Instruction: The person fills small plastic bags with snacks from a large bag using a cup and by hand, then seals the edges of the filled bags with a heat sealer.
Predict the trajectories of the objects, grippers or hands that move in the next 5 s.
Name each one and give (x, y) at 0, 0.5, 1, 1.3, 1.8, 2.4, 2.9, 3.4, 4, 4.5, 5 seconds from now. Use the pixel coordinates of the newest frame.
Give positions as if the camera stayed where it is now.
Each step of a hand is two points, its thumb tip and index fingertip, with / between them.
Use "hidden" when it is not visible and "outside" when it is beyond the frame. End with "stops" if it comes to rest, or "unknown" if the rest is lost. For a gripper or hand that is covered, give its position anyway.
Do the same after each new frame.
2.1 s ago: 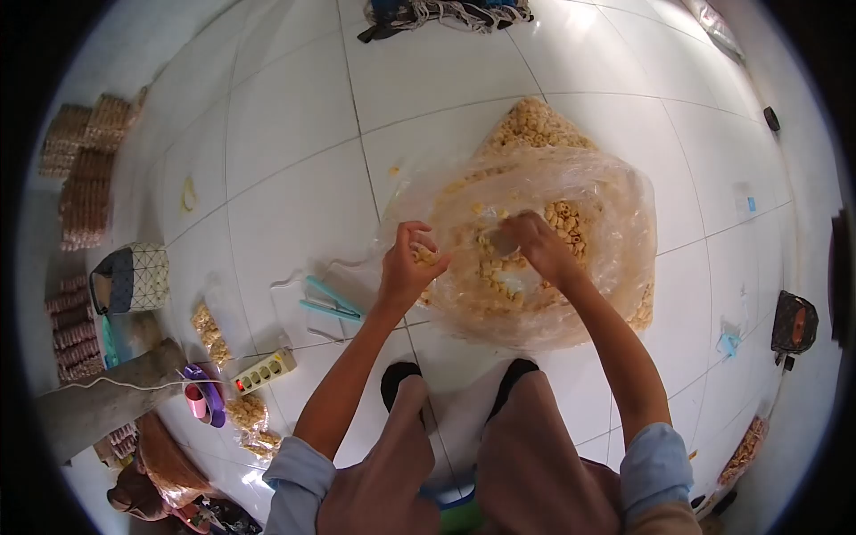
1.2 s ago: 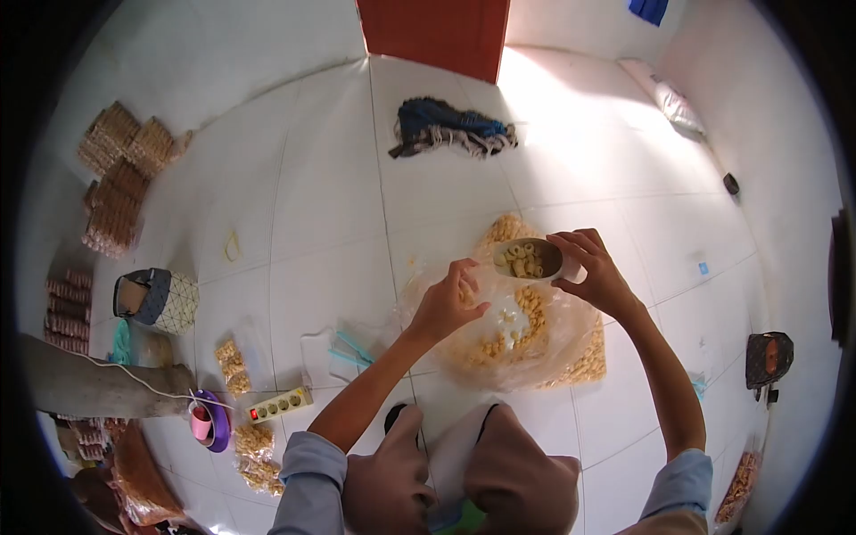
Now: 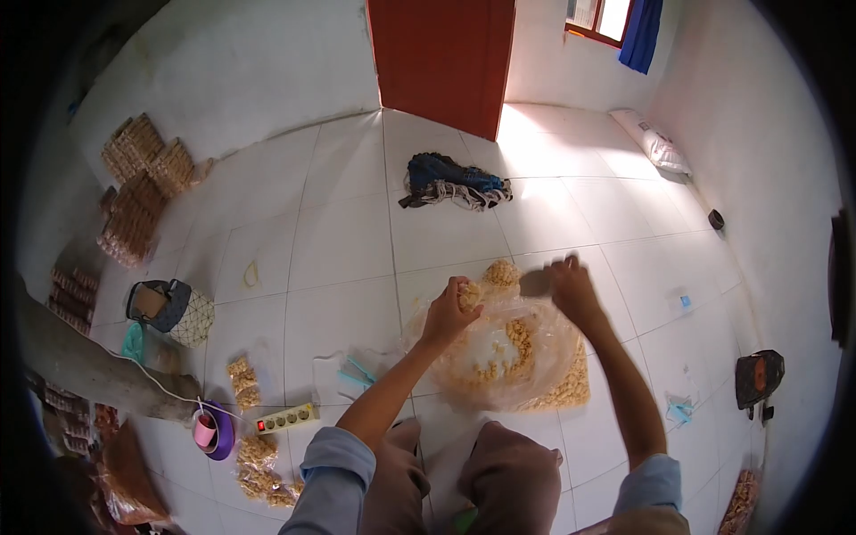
plastic scoop cup: (538, 282) (488, 351) stops
small clear snack bag: (468, 297) (456, 309) (465, 315) (421, 343) (365, 345) (512, 340) (521, 357) (525, 343) (534, 337) (522, 330) (436, 340)
left hand: (484, 309)/(467, 283) (474, 318)/(452, 293) (489, 321)/(450, 280) (434, 348)/(423, 321) (377, 344)/(374, 326) (511, 310)/(513, 313) (522, 323)/(521, 330) (521, 309)/(524, 309) (532, 305)/(534, 297) (519, 299)/(517, 293) (405, 304)/(411, 303)
right hand: (558, 288)/(552, 272) (497, 350)/(502, 337) (468, 306)/(469, 297) (426, 312)/(429, 308) (368, 327)/(371, 317) (531, 308)/(532, 302) (531, 328)/(529, 337) (531, 317)/(530, 314) (546, 305)/(547, 304) (533, 303)/(534, 301) (445, 303)/(451, 303)

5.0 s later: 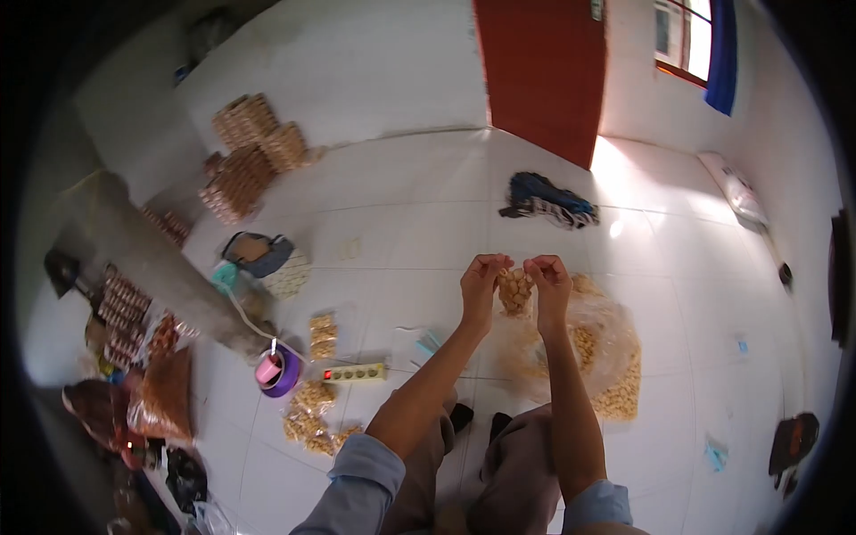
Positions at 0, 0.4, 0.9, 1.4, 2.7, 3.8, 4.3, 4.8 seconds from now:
small clear snack bag: (515, 290) (371, 299) (324, 325) (383, 347) (391, 355) stops
light blue heat sealer: (429, 346) (429, 346) (429, 346) hidden (418, 344) (414, 346) (411, 345) (407, 340)
left hand: (498, 256)/(502, 258) (345, 264)/(349, 265) (307, 306)/(311, 307) (387, 348)/(385, 343) (391, 355)/(391, 349) (399, 362)/(398, 355) stops
right hand: (527, 261)/(532, 262) (386, 264)/(389, 263) (326, 301)/(327, 302) (384, 326)/(384, 326) (419, 351)/(424, 340) (413, 349)/(417, 344) (412, 350)/(416, 343) (410, 349)/(411, 336)

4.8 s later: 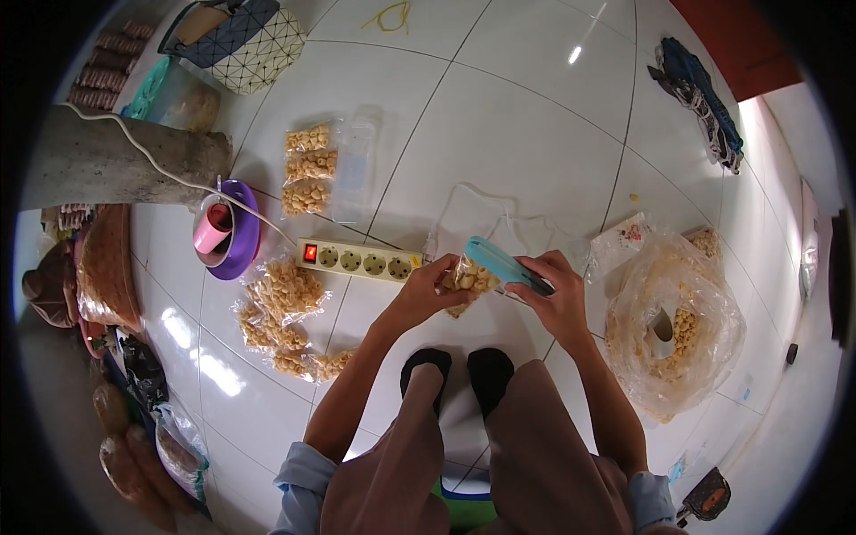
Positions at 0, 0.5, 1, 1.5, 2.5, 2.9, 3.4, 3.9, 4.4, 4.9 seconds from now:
small clear snack bag: (468, 284) (467, 284) (466, 283) (458, 277) (449, 248) (458, 254) (460, 256) (445, 251) (345, 281) (246, 339)
light blue heat sealer: (508, 267) (509, 266) (507, 263) (532, 250) (509, 280) (506, 271) (508, 271) (525, 246) (514, 249) (514, 249)
left hand: (475, 297)/(466, 269) (477, 296)/(468, 271) (475, 295)/(464, 270) (466, 281)/(457, 260) (463, 265)/(437, 210) (467, 273)/(452, 216) (467, 277)/(453, 221) (456, 271)/(434, 219) (341, 296)/(305, 256) (251, 358)/(244, 353)
right hand: (509, 288)/(519, 260) (511, 287)/(521, 257) (510, 284)/(518, 258) (522, 257)/(543, 241) (506, 297)/(517, 269) (501, 281)/(511, 260) (504, 278)/(510, 263) (515, 262)/(538, 237) (403, 278)/(414, 237) (269, 350)/(267, 333)

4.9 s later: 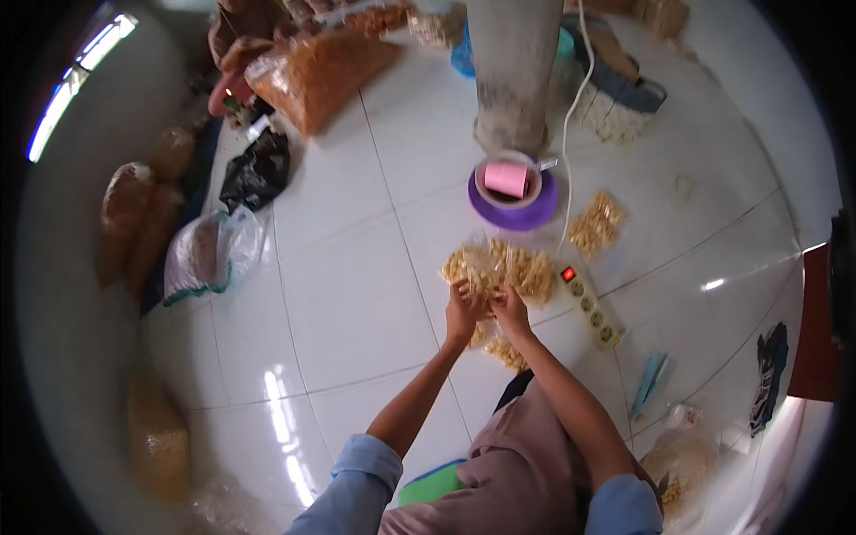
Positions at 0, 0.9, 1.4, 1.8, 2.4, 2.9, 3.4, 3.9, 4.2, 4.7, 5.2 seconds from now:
sealer plug with white cord: hidden hidden hidden (618, 343) (623, 324) (607, 333) stops
left hand: (483, 292)/(467, 280) (684, 371)/(693, 349) (674, 394)/(680, 388) (618, 334)/(620, 328) (622, 327)/(624, 316) (608, 337)/(613, 324) (607, 340)/(614, 324) (604, 339)/(613, 327) (603, 340)/(611, 328) (607, 350)/(611, 332) (662, 484)/(675, 480)
right hand: (487, 298)/(492, 286) (750, 427)/(748, 417) (669, 436)/(668, 430) (621, 349)/(625, 341) (626, 327)/(629, 321) (616, 338)/(621, 333) (616, 341)/(618, 334) (610, 339)/(615, 332) (609, 339)/(619, 328) (623, 376)/(636, 361) (668, 519)/(672, 514)

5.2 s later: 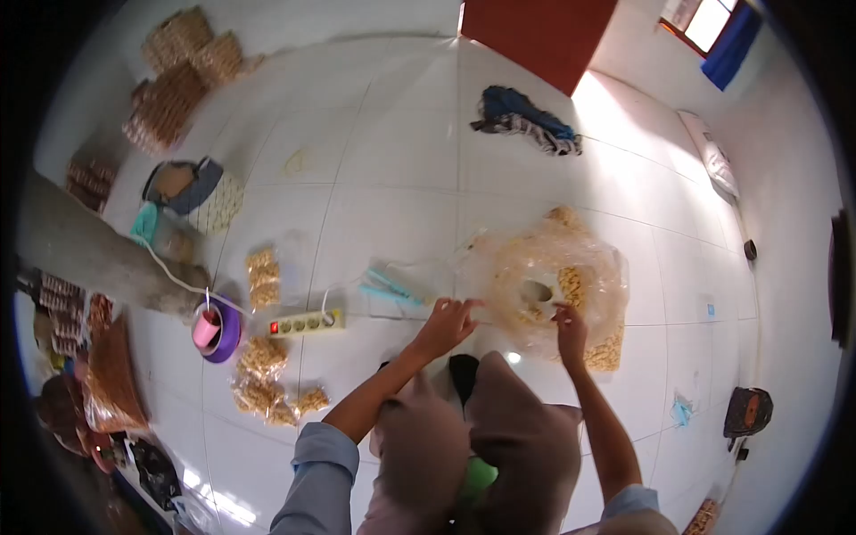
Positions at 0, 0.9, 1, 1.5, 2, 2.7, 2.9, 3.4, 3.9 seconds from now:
small clear plastic bag: hidden hidden hidden hidden (454, 268) (537, 182) (569, 198) (554, 221) (546, 231)
left hand: (476, 325)/(481, 308) (455, 274)/(448, 260) (449, 272)/(443, 260) (459, 271)/(452, 270) (448, 274)/(444, 277) (551, 196)/(518, 151) (547, 218)/(519, 171) (542, 213)/(511, 152) (532, 233)/(519, 227)
right hand: (559, 311)/(556, 304) (482, 279)/(478, 263) (481, 280)/(478, 260) (467, 278)/(466, 258) (463, 280)/(465, 257) (603, 183)/(589, 170) (616, 218)/(621, 200) (591, 211)/(600, 204) (586, 225)/(581, 217)

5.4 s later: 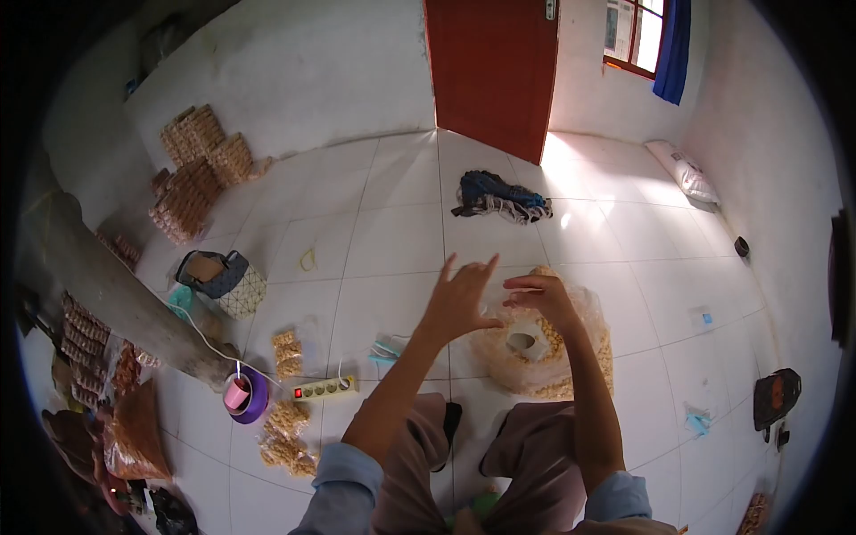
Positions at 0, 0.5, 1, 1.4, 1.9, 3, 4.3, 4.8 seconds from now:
plastic scoop cup: (522, 342) (522, 342) (524, 341) (534, 350) (549, 351) (523, 354) (549, 302) (549, 291)
small clear plastic bag: (499, 302) (525, 306) (505, 315) (505, 354) (490, 365) (482, 359) (513, 305) (522, 301)
left hand: (500, 309)/(493, 256) (530, 306)/(532, 281) (513, 318)/(506, 313) (508, 361)/(508, 351) (492, 370)/(491, 363) (488, 361)/(486, 353) (519, 319)/(513, 294) (528, 311)/(522, 286)
right hand: (515, 296)/(509, 284) (535, 303)/(529, 290) (539, 338)/(546, 323) (549, 338)/(541, 322) (564, 333)/(552, 326) (536, 351)/(531, 330) (567, 304)/(559, 271) (571, 283)/(554, 257)

